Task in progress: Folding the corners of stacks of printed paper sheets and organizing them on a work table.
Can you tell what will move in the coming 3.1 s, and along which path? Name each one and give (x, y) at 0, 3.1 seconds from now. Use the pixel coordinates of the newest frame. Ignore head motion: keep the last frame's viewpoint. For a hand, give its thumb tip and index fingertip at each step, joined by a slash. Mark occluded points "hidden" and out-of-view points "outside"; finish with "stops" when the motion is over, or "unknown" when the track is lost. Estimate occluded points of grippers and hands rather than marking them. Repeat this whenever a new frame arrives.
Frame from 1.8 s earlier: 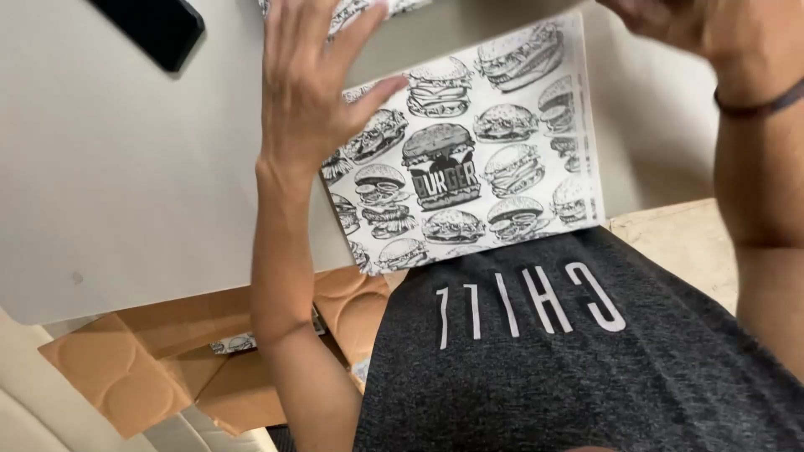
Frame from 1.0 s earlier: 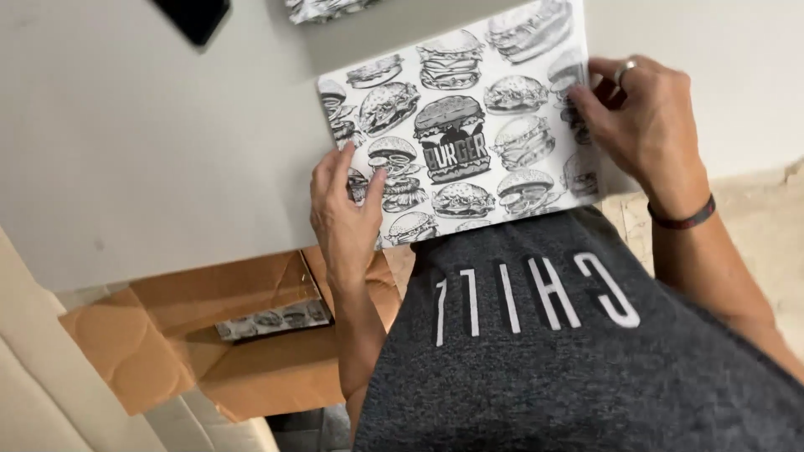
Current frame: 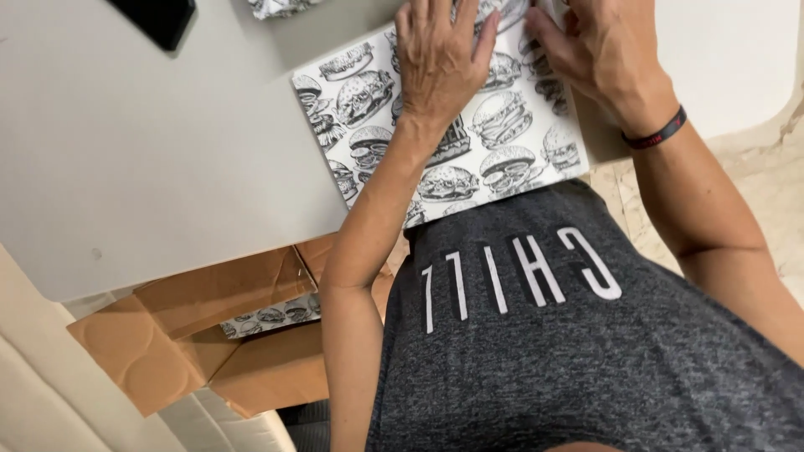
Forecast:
left hand: (496, 10)/outside outside/(469, 19)

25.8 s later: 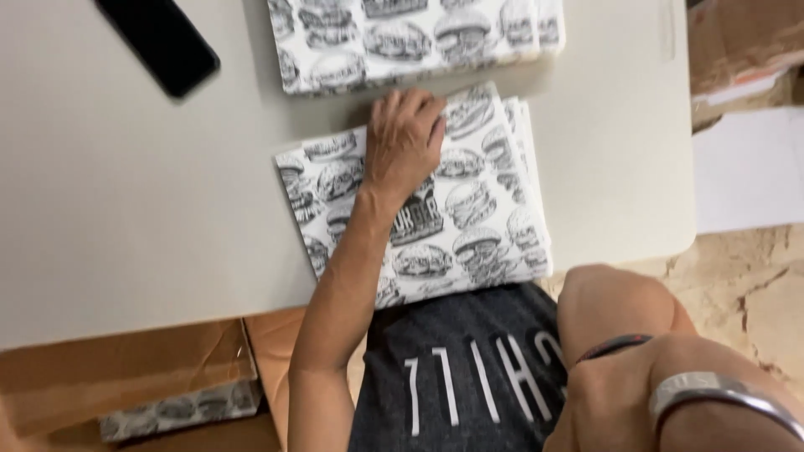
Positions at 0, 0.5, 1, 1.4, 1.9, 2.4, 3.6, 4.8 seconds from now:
left hand: (442, 120)/(442, 106) (437, 118)/(439, 104) (438, 122)/(436, 111) (434, 119)/(431, 104) (429, 123)/(425, 116) (429, 116)/(432, 128) (448, 134)/(437, 135) (448, 134)/(444, 133)

